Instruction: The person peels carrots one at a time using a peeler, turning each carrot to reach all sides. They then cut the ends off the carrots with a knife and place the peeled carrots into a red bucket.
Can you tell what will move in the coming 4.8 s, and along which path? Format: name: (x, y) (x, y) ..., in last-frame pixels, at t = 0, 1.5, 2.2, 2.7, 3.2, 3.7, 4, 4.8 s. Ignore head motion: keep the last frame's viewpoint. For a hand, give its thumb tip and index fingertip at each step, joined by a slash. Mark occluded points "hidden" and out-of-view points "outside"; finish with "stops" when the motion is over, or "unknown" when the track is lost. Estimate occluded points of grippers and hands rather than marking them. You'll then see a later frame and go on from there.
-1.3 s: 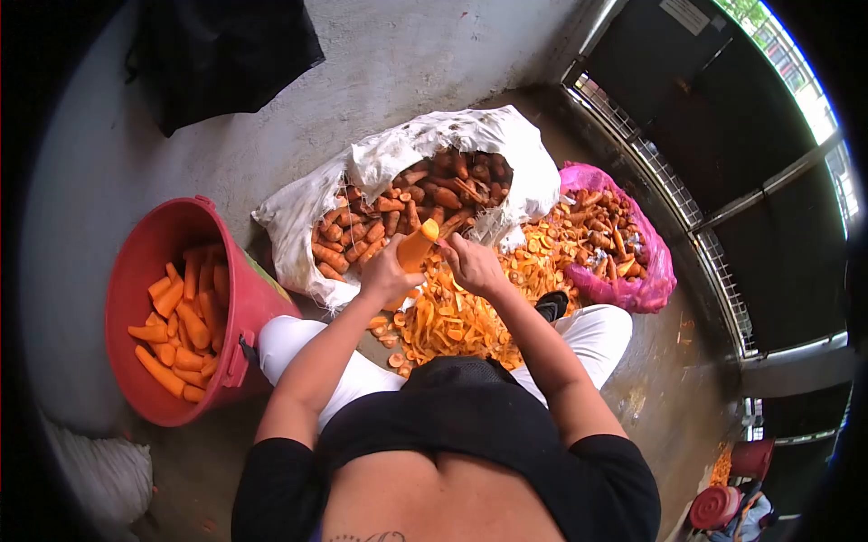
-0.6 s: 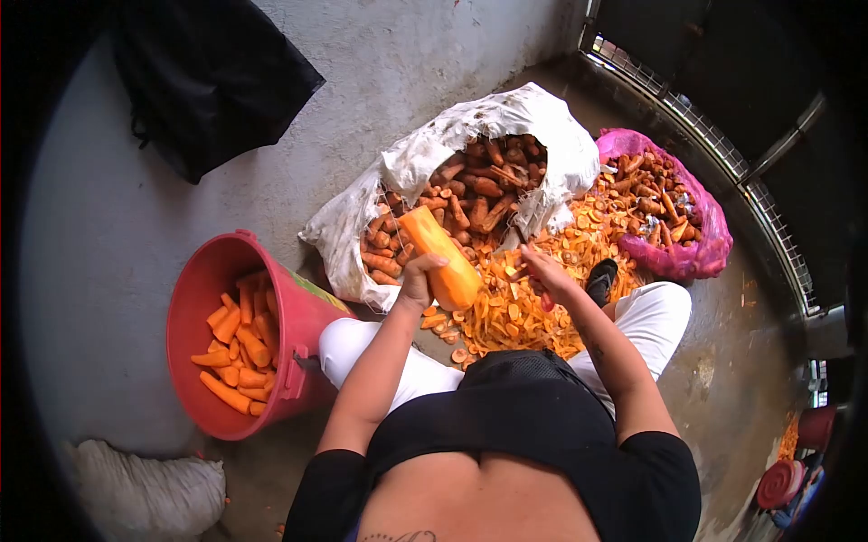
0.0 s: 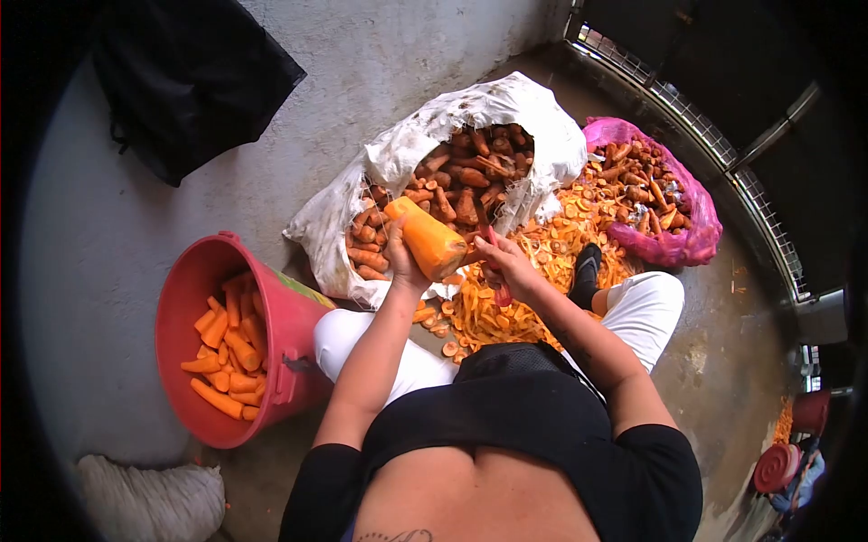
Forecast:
large peeled carrot: (426, 238) (443, 242) (454, 253) (459, 264) (463, 270) (460, 260) (459, 261) (456, 244)
red-handled knife: (494, 264) (473, 226) (522, 245) (492, 247) (491, 257) (522, 243) (502, 257) (515, 271)
left hand: (400, 215)/(428, 215) (462, 252)/(448, 233) (462, 281)/(444, 248) (463, 290)/(447, 249) (463, 297)/(449, 252) (469, 288)/(456, 256) (474, 284)/(468, 251) (473, 269)/(431, 221)
right hand: (480, 237)/(470, 241) (473, 233)/(488, 234) (498, 264)/(514, 233) (486, 270)/(495, 255) (494, 272)/(502, 262) (523, 245)/(524, 247) (510, 266)/(513, 269) (521, 228)/(496, 238)

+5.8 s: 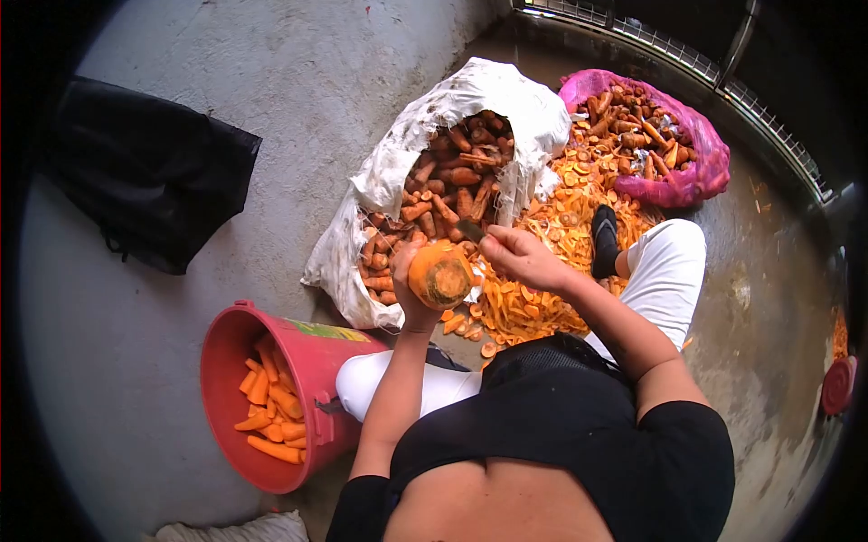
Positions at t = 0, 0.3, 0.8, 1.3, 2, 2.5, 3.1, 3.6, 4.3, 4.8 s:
large peeled carrot: (439, 274) (431, 273) (408, 271) (423, 251) (420, 269) (426, 276) (423, 270) (417, 269) (404, 263) (389, 265)
red-handled knife: (479, 237) (477, 251) (466, 258) (456, 245) (459, 236) (463, 248) (460, 251) (455, 253) (436, 254) (423, 263)
left hand: (466, 277)/(412, 252) (460, 275)/(409, 252) (437, 266)/(391, 253) (456, 272)/(406, 248) (453, 277)/(395, 249) (462, 288)/(406, 257) (458, 284)/(411, 255) (456, 280)/(407, 254) (440, 270)/(388, 254) (413, 261)/(369, 258)
right hand: (478, 253)/(482, 255) (458, 305)/(483, 260) (446, 303)/(481, 266) (421, 288)/(442, 222) (463, 234)/(463, 250) (452, 311)/(475, 252) (441, 306)/(473, 256) (431, 300)/(472, 261) (411, 299)/(445, 249) (394, 299)/(435, 270)

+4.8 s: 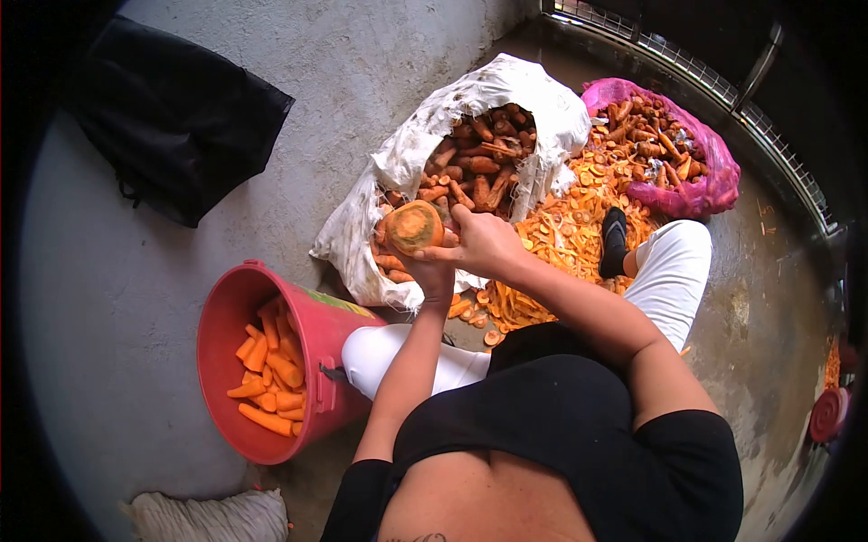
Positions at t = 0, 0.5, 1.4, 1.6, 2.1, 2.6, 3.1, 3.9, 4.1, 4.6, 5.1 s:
large peeled carrot: (414, 230) (423, 230) (418, 225) (413, 223) (429, 230) (424, 224) (440, 226) (432, 219) (439, 227) (440, 224) (450, 229)
red-handled knife: (453, 226) (466, 217) (460, 221) (455, 222) (470, 218) (468, 221) (484, 220) (475, 219) (482, 222) stops
left hand: (438, 229)/(395, 222) (457, 250)/(427, 219) (454, 227)/(419, 213) (446, 223)/(408, 213) (464, 244)/(421, 213) (456, 228)/(405, 215) (472, 249)/(432, 213) (461, 228)/(413, 212) (469, 246)/(426, 211) (475, 234)/(422, 211) (475, 251)/(445, 214)
right hand: (422, 257)/(463, 236) (446, 261)/(481, 225) (432, 246)/(470, 225) (427, 244)/(465, 230) (451, 252)/(479, 219) (440, 247)/(478, 231) (459, 247)/(500, 232) (448, 235)/(483, 228) (457, 241)/(495, 233) (453, 234)/(494, 234) (467, 228)/(505, 238)

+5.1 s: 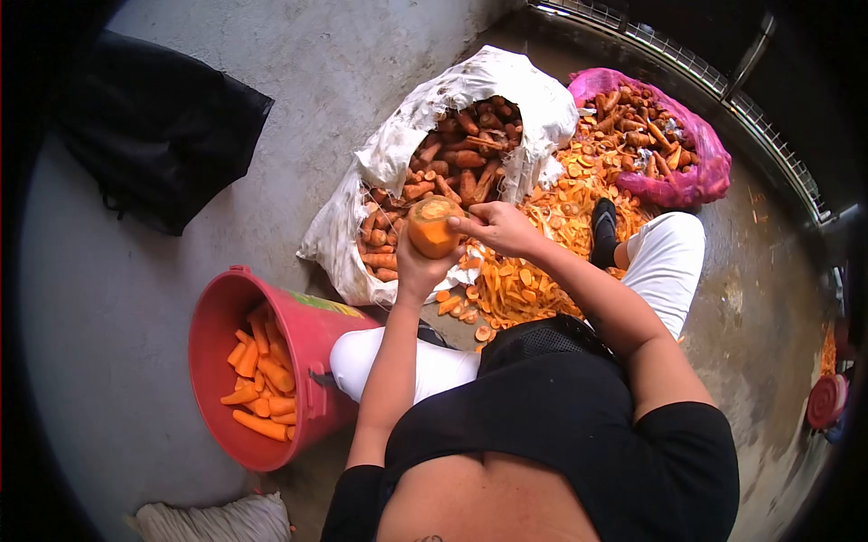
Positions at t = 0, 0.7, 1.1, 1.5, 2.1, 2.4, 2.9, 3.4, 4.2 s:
large peeled carrot: (434, 228) (430, 219) (434, 220) (430, 219) (440, 224) (426, 238) (434, 258) (458, 259) (443, 256)
red-handled knife: (473, 220) (469, 220) (468, 223) (461, 226) (467, 233) (460, 237) (472, 252) (476, 240) (515, 192)
left hand: (461, 249)/(429, 213) (454, 227)/(406, 213) (446, 227)/(405, 212) (439, 223)/(403, 209) (441, 242)/(410, 212) (428, 249)/(410, 217) (447, 267)/(426, 243) (463, 287)/(442, 248) (459, 280)/(426, 237)
right hand: (452, 227)/(491, 235) (442, 229)/(483, 234) (436, 240)/(482, 238) (433, 233)/(471, 246) (442, 231)/(474, 251) (444, 234)/(473, 258) (469, 257)/(505, 265) (473, 269)/(453, 230) (501, 204)/(489, 197)

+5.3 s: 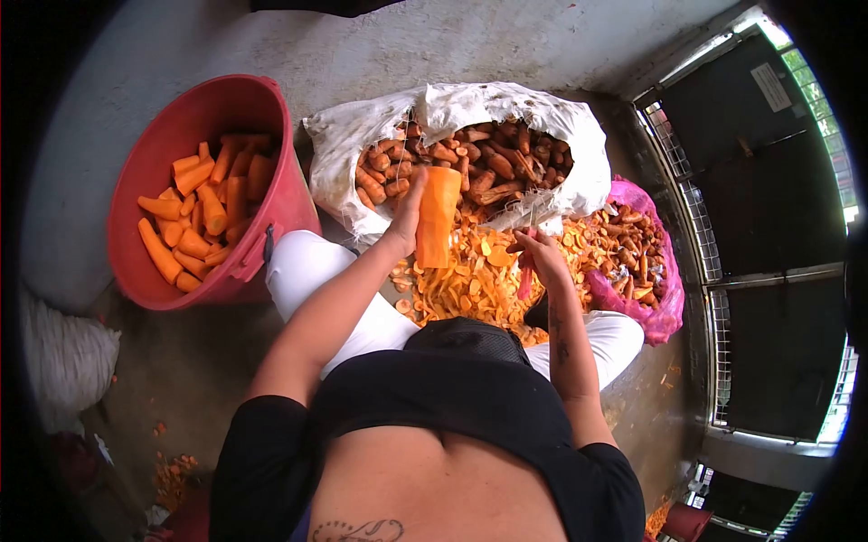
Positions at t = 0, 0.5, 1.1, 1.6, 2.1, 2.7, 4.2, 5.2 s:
large peeled carrot: (437, 215) (426, 209) (449, 208) (470, 211) (467, 204) (476, 187) (470, 177) (463, 205)
red-handled knife: (526, 266) (529, 267) (517, 315) (493, 268) (493, 275) stops
metal Y-shaped peeler: hidden hidden hidden (522, 251) (521, 254) (538, 252) (534, 160) (486, 210)
left hand: (423, 170)/(447, 187) (401, 167)/(451, 187) (429, 161)/(464, 180) (469, 168)/(482, 195) (455, 163)/(481, 191) (476, 155)/(481, 167) (463, 156)/(483, 171) (467, 180)/(476, 198)
right hand: (519, 231)/(514, 233) (520, 234)/(515, 234) (517, 289)/(515, 286) (502, 261)/(510, 260) (516, 255)/(521, 265) (538, 255)/(534, 258) (535, 160)/(520, 162) (491, 180)/(507, 200)

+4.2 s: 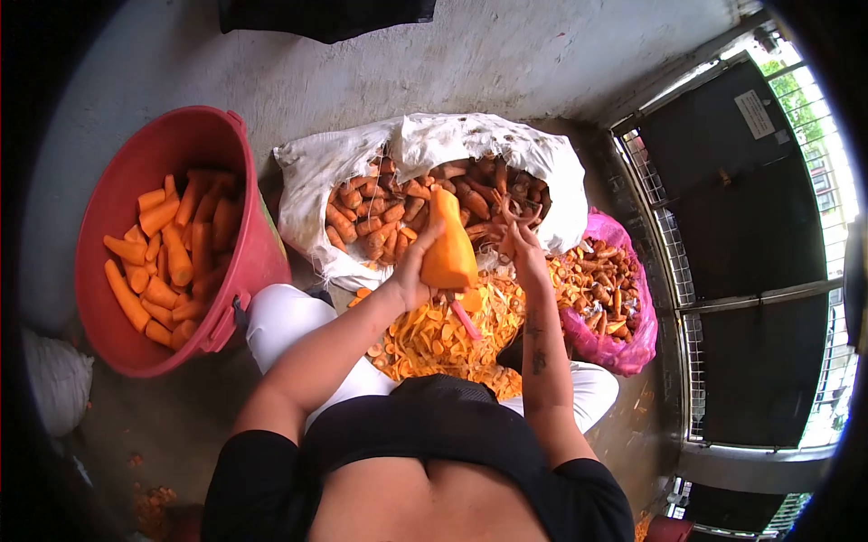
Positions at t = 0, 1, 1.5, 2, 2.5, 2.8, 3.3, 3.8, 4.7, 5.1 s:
large peeled carrot: (448, 244) (439, 267) (447, 271) (460, 269) (457, 264) (458, 265) (458, 268) (453, 265) (461, 274) (458, 272)
metal Y-shaped peeler: (515, 217) (464, 283) (463, 290) (502, 253) (481, 280) (478, 279) (500, 275) (489, 265) (520, 256) (481, 290)
left hand: (441, 223)/(461, 235) (444, 242)/(452, 258) (454, 248)/(462, 260) (466, 248)/(478, 260) (456, 237)/(470, 249) (460, 241)/(475, 253) (455, 243)/(472, 254) (452, 250)/(465, 256) (449, 256)/(473, 266) (451, 248)/(474, 257)
right hand: (517, 218)/(500, 218) (471, 252)/(487, 272) (470, 257)/(486, 274) (509, 226)/(512, 241) (495, 249)/(498, 272) (491, 247)/(503, 270) (519, 245)/(513, 266) (503, 240)/(511, 266) (536, 235)/(538, 257) (493, 255)/(503, 277)

